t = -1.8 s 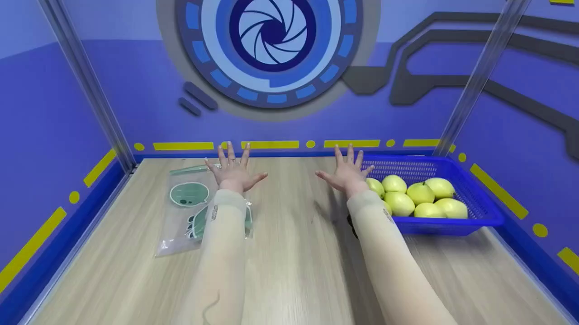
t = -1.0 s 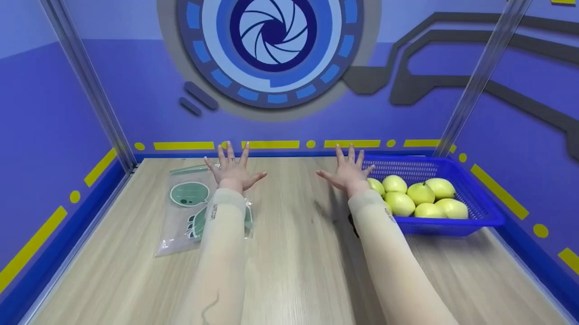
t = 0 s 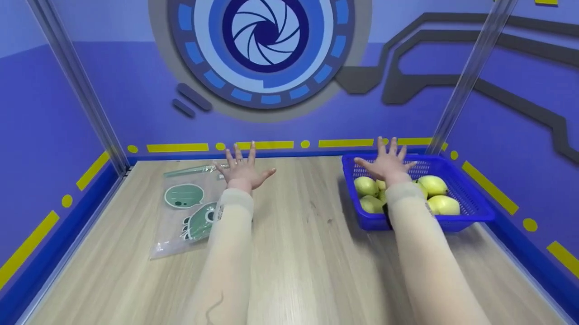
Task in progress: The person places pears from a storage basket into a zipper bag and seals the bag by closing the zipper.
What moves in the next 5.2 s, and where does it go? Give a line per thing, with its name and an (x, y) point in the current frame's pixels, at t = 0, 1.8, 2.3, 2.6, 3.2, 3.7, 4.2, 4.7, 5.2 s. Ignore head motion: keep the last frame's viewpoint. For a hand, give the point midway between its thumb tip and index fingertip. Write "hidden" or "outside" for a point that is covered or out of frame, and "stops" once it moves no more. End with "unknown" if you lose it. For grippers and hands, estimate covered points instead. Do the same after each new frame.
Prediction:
blue plastic basket: (413, 192) (412, 192) (412, 192) (407, 192) (379, 193) (343, 195) (314, 200) (305, 200) (305, 200)
yellow pear: hidden (422, 209) (421, 209) (415, 209) (388, 210) (354, 213) (325, 218) (316, 219) (315, 219)
yellow pear: (443, 206) (443, 206) (444, 206) (436, 205) (410, 206) (376, 209) (348, 212) (338, 213) (338, 213)
yellow pear: hidden (393, 201) (393, 202) (386, 202) (360, 203) (326, 206) (298, 211) (289, 212) (289, 213)
left hand: (268, 159) (357, 192) (358, 196) (351, 197) (325, 198) (288, 201) (257, 207) (245, 210) (225, 201)

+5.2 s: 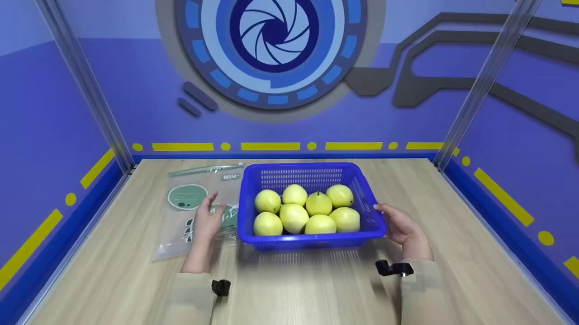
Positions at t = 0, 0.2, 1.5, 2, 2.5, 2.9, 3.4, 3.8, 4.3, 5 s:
clear dinosaur zipper bag: (203, 209) (202, 209) hidden (166, 239) (164, 242) (164, 242) (159, 244) (153, 240) (163, 230) (190, 222)
left hand: (228, 204) (225, 215) unknown
right hand: (373, 211) (372, 210) (373, 210) (374, 211) (374, 211) (374, 211) (373, 211) (373, 211) (373, 205) (266, 204)

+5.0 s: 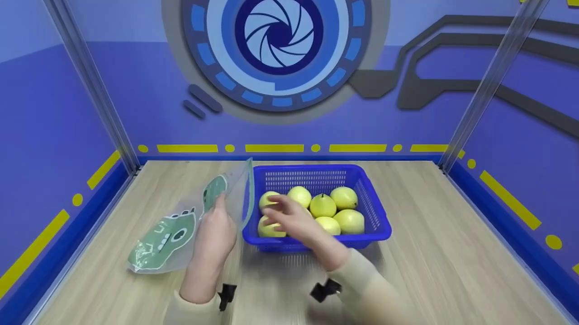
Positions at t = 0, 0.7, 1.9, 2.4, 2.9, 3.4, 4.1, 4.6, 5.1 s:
clear dinosaur zipper bag: (195, 223) (208, 224) (212, 226) stops
yellow pear: (327, 226) (327, 226) (327, 226) (327, 226) (327, 226) (323, 226) (323, 225) (320, 219) (305, 206)
left hand: (228, 204) (218, 204) (231, 198) (231, 198) (233, 199) (234, 199) (236, 199) (238, 200) (243, 201)
right hand: (271, 206) (255, 207) (269, 203) (297, 201) (317, 221) (320, 232) (318, 232) (313, 222) (301, 206)

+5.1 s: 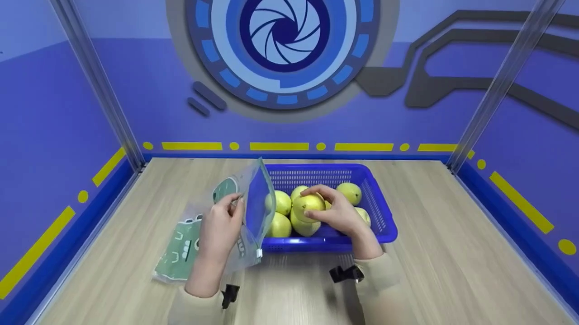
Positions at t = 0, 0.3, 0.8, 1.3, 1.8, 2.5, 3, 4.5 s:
yellow pear: (308, 208) (298, 200) (266, 202) (253, 203) (240, 212) hidden hidden hidden
left hand: (246, 201) (251, 203) (246, 202) (236, 200) stops
right hand: (305, 206) (297, 202) (265, 208) (248, 212) (236, 219) (248, 213) (265, 212) (339, 208)

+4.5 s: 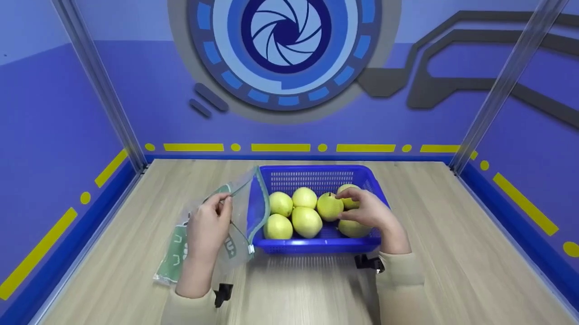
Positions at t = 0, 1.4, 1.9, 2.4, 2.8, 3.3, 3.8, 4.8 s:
yellow pear: (355, 225) (350, 225) (344, 218) (333, 210) (325, 203) (310, 202) (298, 201) (253, 207)
right hand: (341, 210) (347, 229) (342, 221) (329, 213) (319, 206) (305, 203) (293, 203) (248, 208)

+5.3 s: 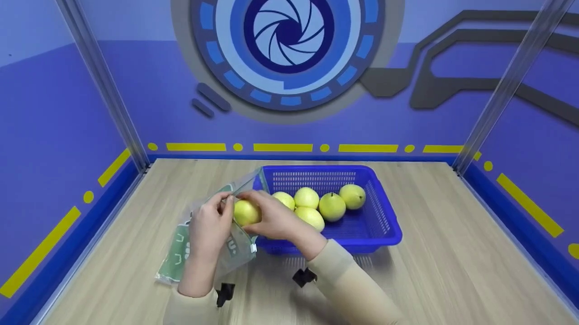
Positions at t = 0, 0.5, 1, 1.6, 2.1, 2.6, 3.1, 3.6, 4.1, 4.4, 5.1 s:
yellow pear: (247, 213) (223, 253) (221, 255) stops
right hand: (243, 215) (244, 215) (251, 215) (268, 209) (282, 204) (294, 208) (301, 219) (303, 224) (306, 228) (306, 226) (305, 221)

